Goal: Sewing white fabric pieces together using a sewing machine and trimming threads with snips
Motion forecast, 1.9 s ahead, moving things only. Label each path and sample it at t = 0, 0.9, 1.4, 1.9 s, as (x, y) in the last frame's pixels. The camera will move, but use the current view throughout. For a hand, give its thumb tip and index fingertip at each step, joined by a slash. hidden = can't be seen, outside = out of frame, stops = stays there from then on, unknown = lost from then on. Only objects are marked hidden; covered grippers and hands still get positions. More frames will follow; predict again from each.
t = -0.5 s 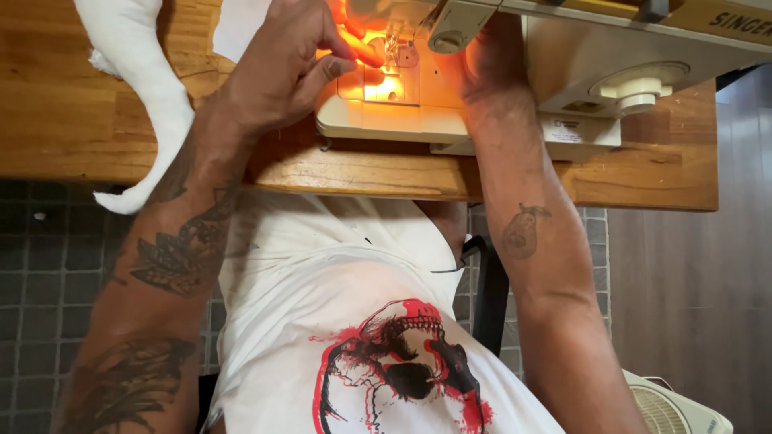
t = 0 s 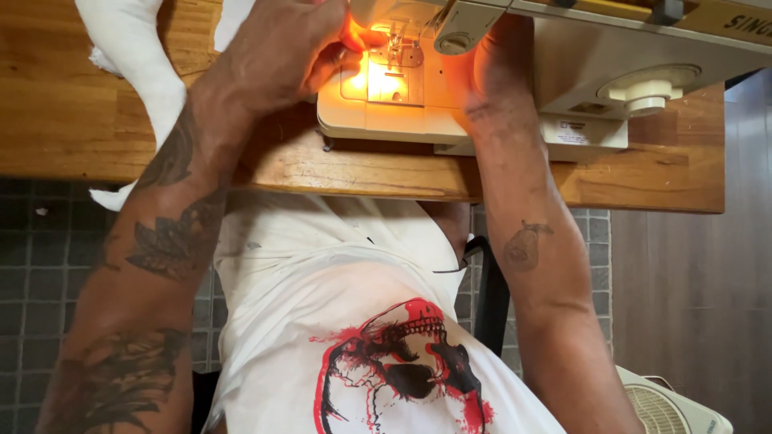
left hand: (359, 58)/(348, 43) (362, 35)/(340, 35) (314, 31)/(338, 29) (284, 19)/(295, 25)
right hand: outside (452, 67)/(465, 61) (456, 70)/(456, 54) (452, 68)/(443, 55)

